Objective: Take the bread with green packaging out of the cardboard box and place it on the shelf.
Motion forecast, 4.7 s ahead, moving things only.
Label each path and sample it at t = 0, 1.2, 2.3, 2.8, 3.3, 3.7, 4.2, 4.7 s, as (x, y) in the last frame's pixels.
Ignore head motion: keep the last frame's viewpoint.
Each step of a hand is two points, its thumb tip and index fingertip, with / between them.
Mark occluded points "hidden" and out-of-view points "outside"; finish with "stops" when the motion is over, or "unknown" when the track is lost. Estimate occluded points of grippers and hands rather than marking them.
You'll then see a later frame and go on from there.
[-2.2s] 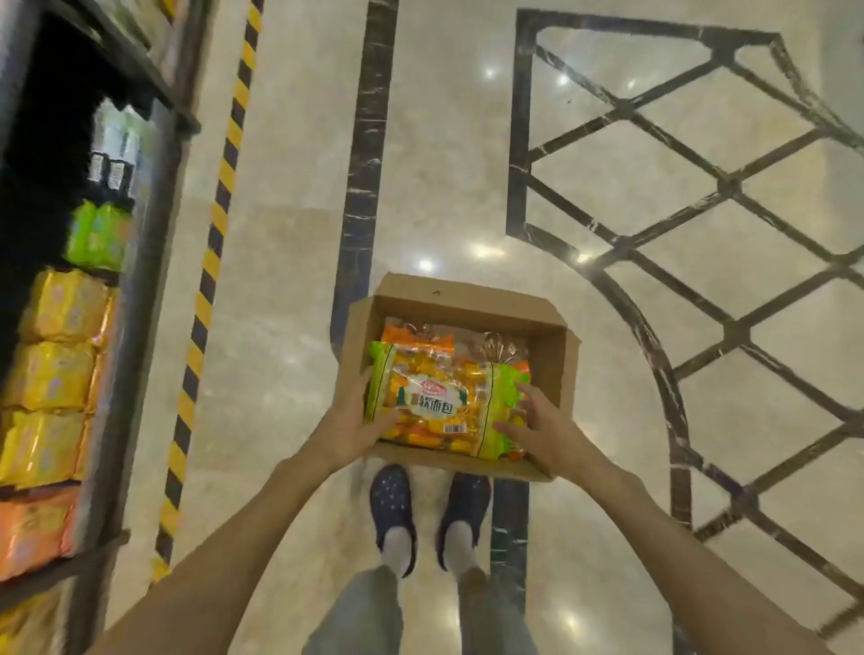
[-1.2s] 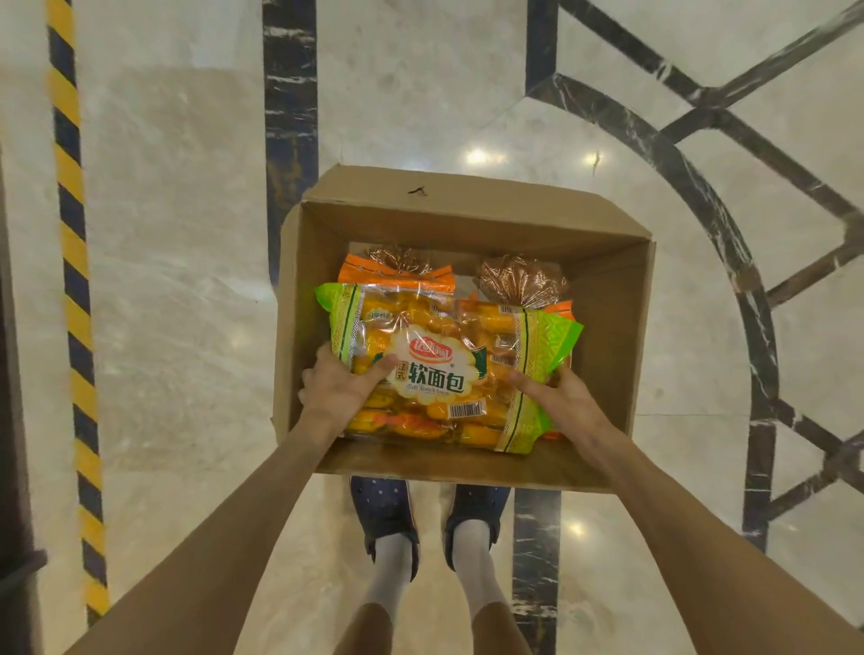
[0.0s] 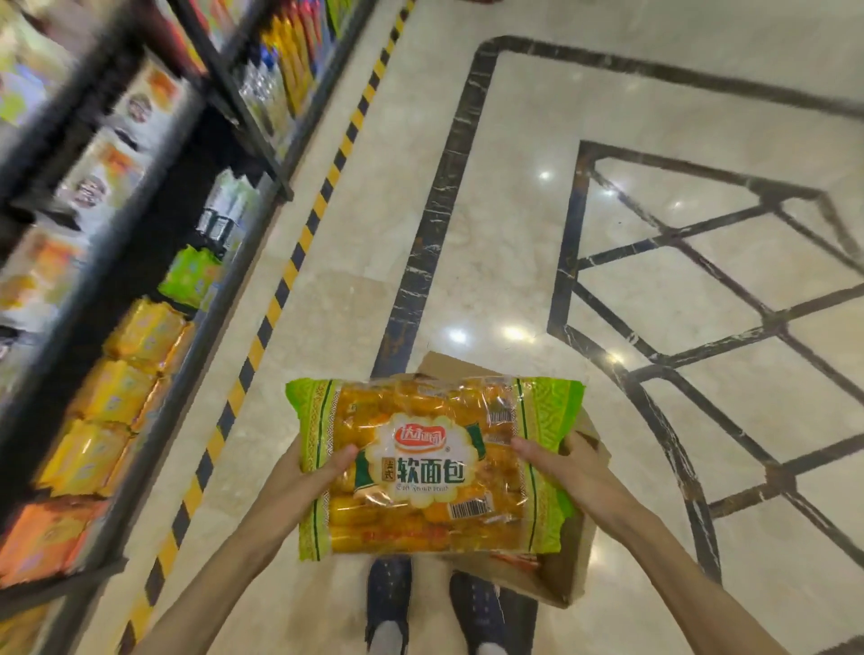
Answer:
green-edged bread pack: (429, 466) hidden outside outside outside outside stops

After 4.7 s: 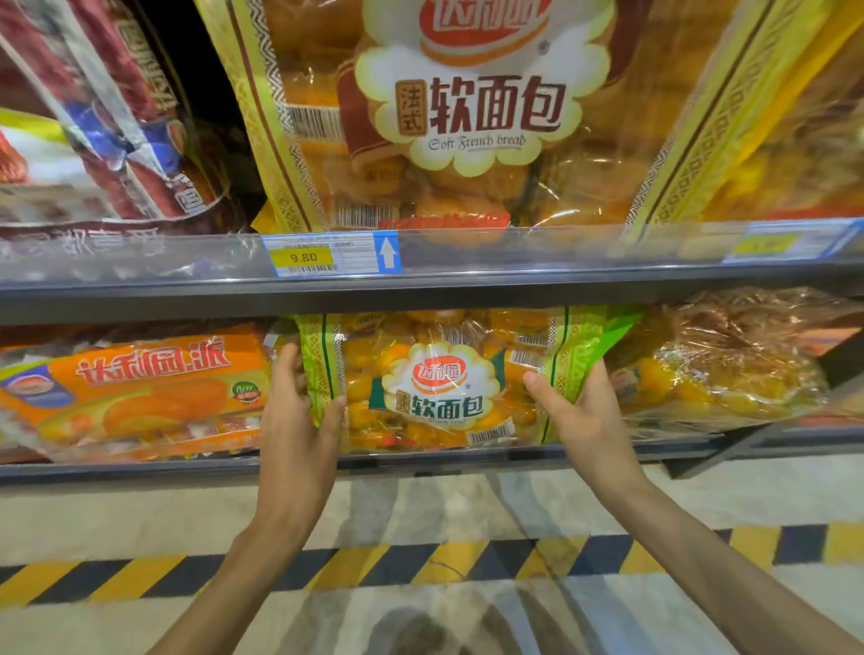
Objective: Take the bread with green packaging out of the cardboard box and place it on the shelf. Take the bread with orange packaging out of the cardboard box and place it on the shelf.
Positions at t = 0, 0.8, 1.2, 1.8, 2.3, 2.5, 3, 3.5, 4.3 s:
green-edged bread pack: (443, 381) (653, 255) stops
left hand: (346, 396)/(292, 337) (642, 508)/(607, 384) unknown
right hand: (529, 376)/(551, 339) (724, 506)/(707, 392) unknown

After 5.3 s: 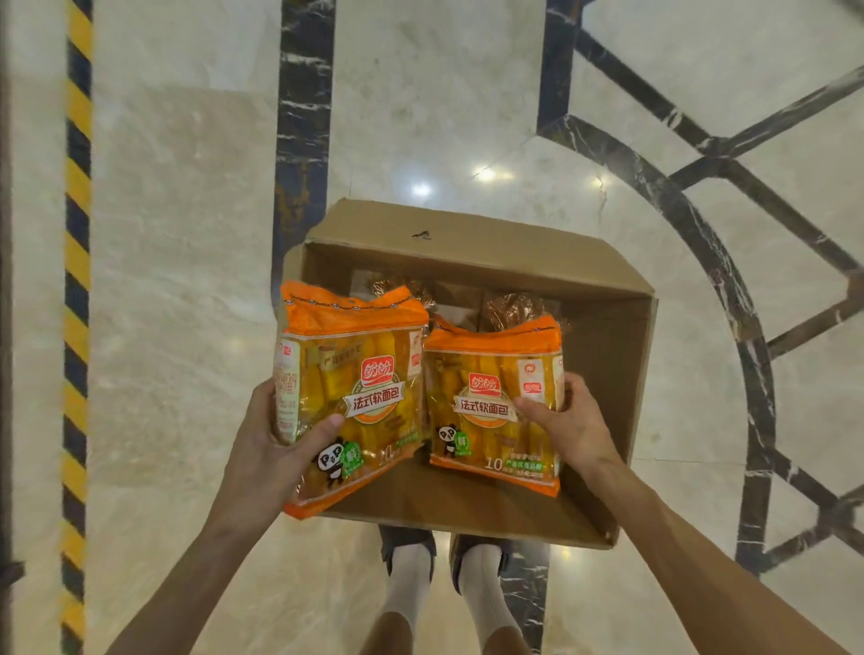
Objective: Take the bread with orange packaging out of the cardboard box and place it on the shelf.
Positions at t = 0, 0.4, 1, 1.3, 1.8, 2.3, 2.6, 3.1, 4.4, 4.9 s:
orange panda bread pack: (355, 398) (120, 447) hidden hidden hidden hidden hidden hidden hidden hidden
orange panda bread pack: (494, 405) (547, 381) hidden hidden hidden hidden hidden hidden hidden hidden
left hand: (347, 411)/(302, 375) outside unknown
right hand: (517, 397)/(545, 374) (674, 385)/(648, 305) unknown

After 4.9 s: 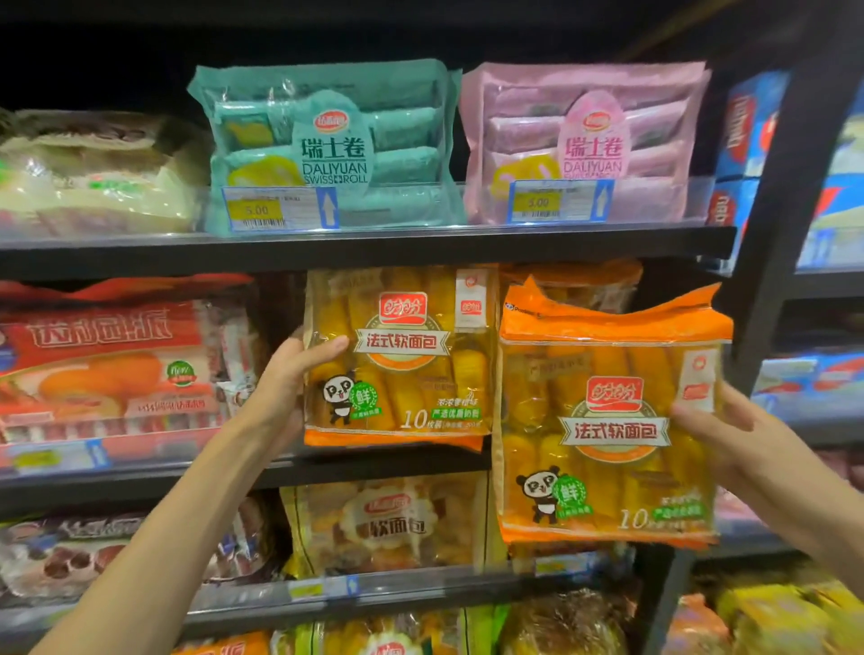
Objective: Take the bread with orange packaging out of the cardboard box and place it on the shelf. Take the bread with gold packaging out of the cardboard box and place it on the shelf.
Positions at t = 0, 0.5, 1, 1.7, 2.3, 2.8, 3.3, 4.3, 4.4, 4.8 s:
orange panda bread pack: (610, 419) (595, 388) (578, 362) (570, 327) (560, 349) (566, 351) hidden hidden hidden hidden
left hand: (359, 341)/(356, 328) (355, 332)/(334, 317) (347, 359)/(329, 340) (340, 359)/(317, 343) (343, 362)/(314, 344) (494, 447)/(484, 374) outside unknown
right hand: (677, 404)/(656, 371) (661, 377)/(646, 352) (639, 346)/(627, 323) (623, 298)/(622, 284) (610, 334)/(609, 324) (623, 407)/(639, 344) outside unknown

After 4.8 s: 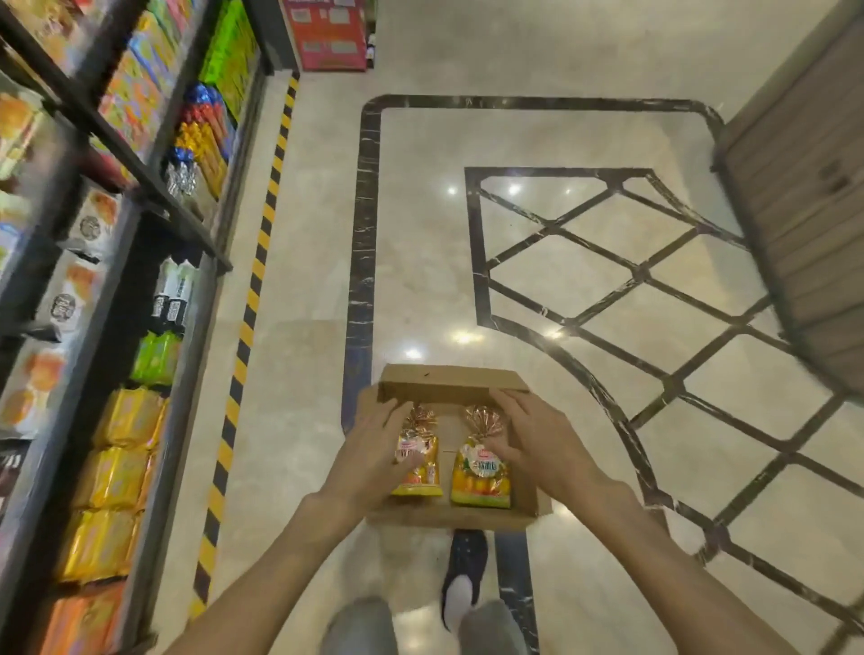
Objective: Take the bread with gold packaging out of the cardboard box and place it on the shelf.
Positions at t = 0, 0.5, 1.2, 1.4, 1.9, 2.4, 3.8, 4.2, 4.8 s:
gold tied bread bag with yellow base: (416, 456) (416, 456) (416, 456) (429, 454) (422, 448) (422, 436) hidden hidden hidden
left hand: (426, 453)/(411, 401) (427, 449)/(417, 418) (426, 461)/(409, 440) (424, 461)/(413, 442) (423, 455)/(408, 435) (426, 437)/(411, 419) unknown
right hand: (487, 439)/(493, 390) (470, 448)/(471, 421) (467, 453)/(474, 431) (474, 451)/(486, 428) (472, 460)/(502, 445) (476, 452)/(496, 433) unknown

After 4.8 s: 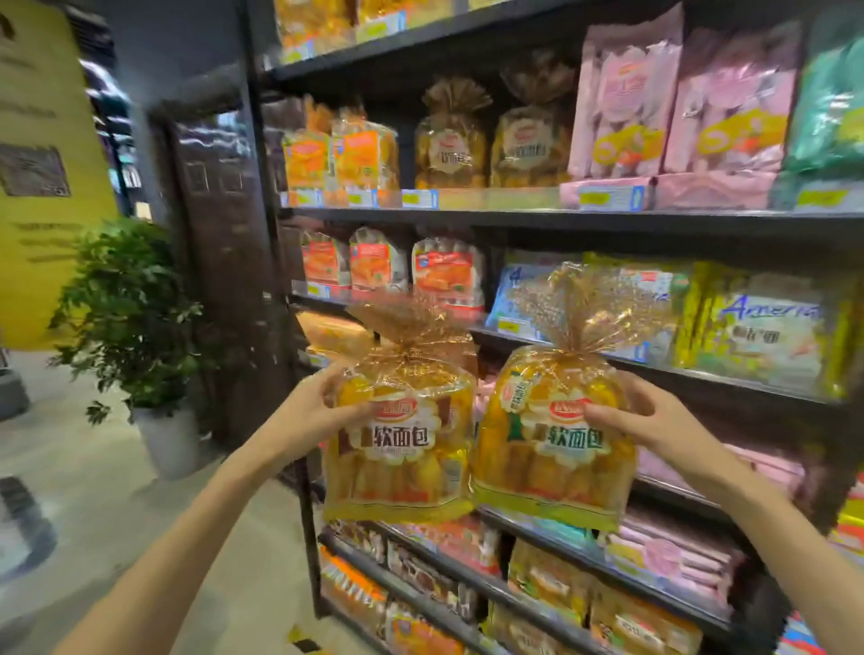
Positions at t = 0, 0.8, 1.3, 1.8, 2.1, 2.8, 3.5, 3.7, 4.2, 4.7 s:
gold tied bread bag with yellow base: (401, 423) (376, 233) (393, 122) (420, 142) (426, 153) stops
gold tied bread bag with green base: (559, 424) (484, 228) (482, 187) (470, 180) (490, 158) (504, 143) (513, 144) (496, 145) stops
left hand: (385, 402)/(381, 373) (355, 216)/(357, 205) (374, 106)/(377, 93) (412, 127)/(408, 109) (419, 137)/(407, 113) (412, 128)/(405, 100) (413, 136)/(396, 97) (402, 149)/(382, 108) (411, 174)/(404, 135) (413, 168)/(405, 134)
right hand: (580, 415)/(583, 378) (491, 210)/(498, 204) (468, 169)/(523, 177) (465, 165)/(493, 158) (497, 141)/(507, 132) (502, 126)/(524, 107) (512, 122)/(549, 84) (493, 119)/(515, 68) (437, 160)/(439, 111) (440, 142)/(446, 98)

